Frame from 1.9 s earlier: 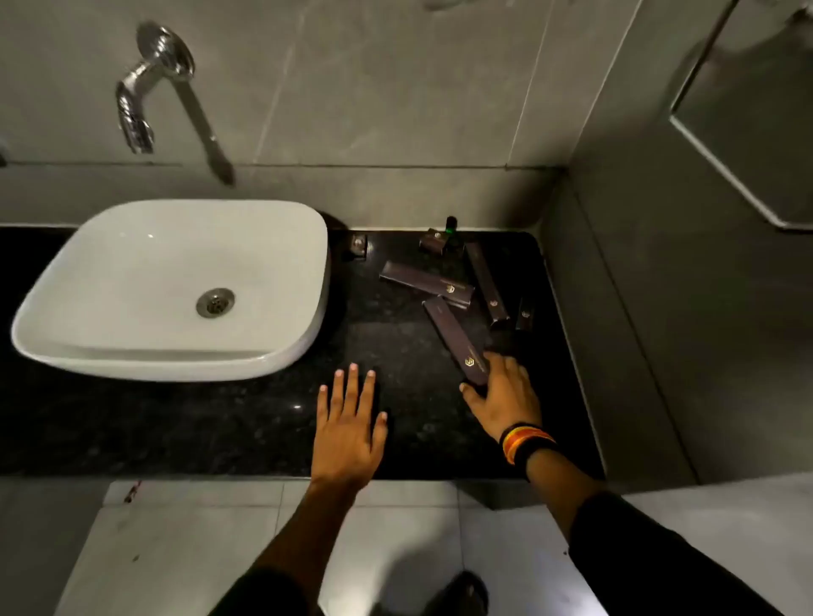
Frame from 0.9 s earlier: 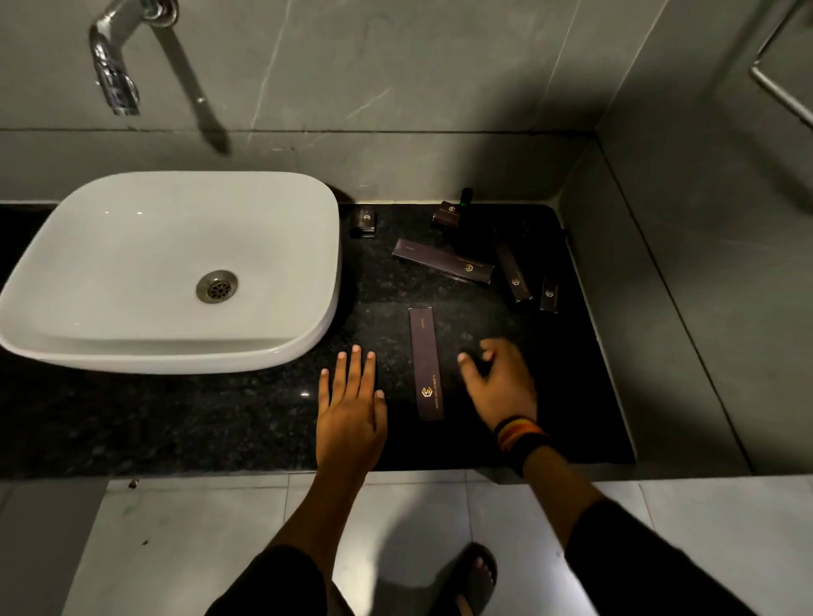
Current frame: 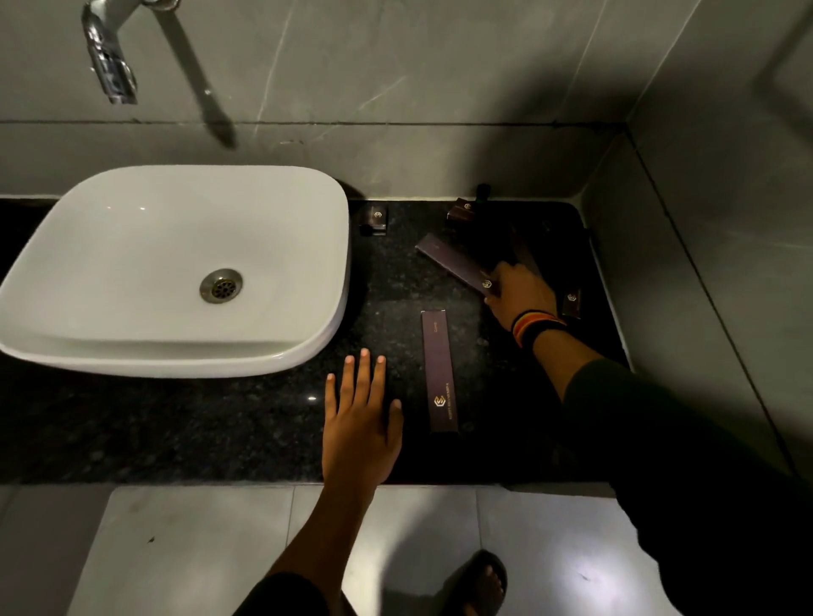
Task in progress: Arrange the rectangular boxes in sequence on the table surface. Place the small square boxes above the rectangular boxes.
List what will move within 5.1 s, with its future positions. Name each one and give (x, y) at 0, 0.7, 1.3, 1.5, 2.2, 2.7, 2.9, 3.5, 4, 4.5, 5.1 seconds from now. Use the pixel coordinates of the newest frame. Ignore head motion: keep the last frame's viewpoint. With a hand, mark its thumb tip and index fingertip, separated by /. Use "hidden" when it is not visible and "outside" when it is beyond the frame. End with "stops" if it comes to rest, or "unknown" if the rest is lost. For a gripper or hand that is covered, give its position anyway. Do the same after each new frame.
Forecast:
long brown rectangular box: (459, 265) (484, 361) stops
long brown rectangular box: (523, 254) (523, 254) (533, 268) (527, 264) (534, 359) stops
long brown rectangular box: (570, 287) (570, 287) (570, 287) (570, 287) (570, 287) (579, 276) (579, 279) (591, 355) (577, 322) stops
small brown square box: (377, 218) (377, 218) (377, 218) (377, 218) (377, 218) (377, 218) (377, 218) (377, 218) (377, 218) (377, 218) (411, 249)
right hand: (489, 298)/(498, 278) (470, 409)/(495, 403) (533, 303)/(547, 298) (527, 299)/(548, 289) (526, 409)/(564, 387) (555, 302)/(580, 310) (559, 306)/(575, 311) (570, 398)/(590, 404) (557, 309)/(571, 305) (404, 233)/(403, 213) (425, 260)/(402, 223)

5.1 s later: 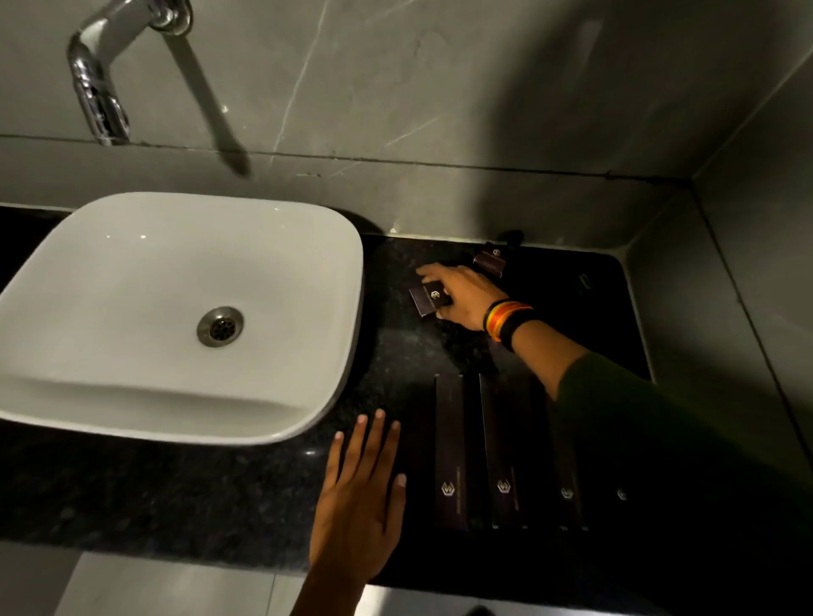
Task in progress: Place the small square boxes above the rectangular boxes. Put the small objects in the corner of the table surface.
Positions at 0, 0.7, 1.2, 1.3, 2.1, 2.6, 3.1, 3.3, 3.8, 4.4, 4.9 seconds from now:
small brown square box: (431, 298) (448, 334) stops
small brown square box: (489, 262) (489, 262) (490, 258) (487, 260) (491, 339) (485, 336) (491, 341) stops
small green bottle with black cap: (512, 244) (512, 244) (512, 244) (512, 244) (512, 244) (512, 244) (530, 241) (522, 236) (553, 327) (544, 343) (544, 343)
right hand: (445, 314)/(423, 270) (451, 361)/(446, 305) (488, 275)/(501, 253) (483, 277)/(496, 253) (490, 366)/(491, 308) (459, 360)/(450, 305) (519, 247)/(527, 245) (509, 240)/(514, 238) (547, 338)/(551, 321) (591, 289)/(597, 276) (590, 302)/(593, 266)

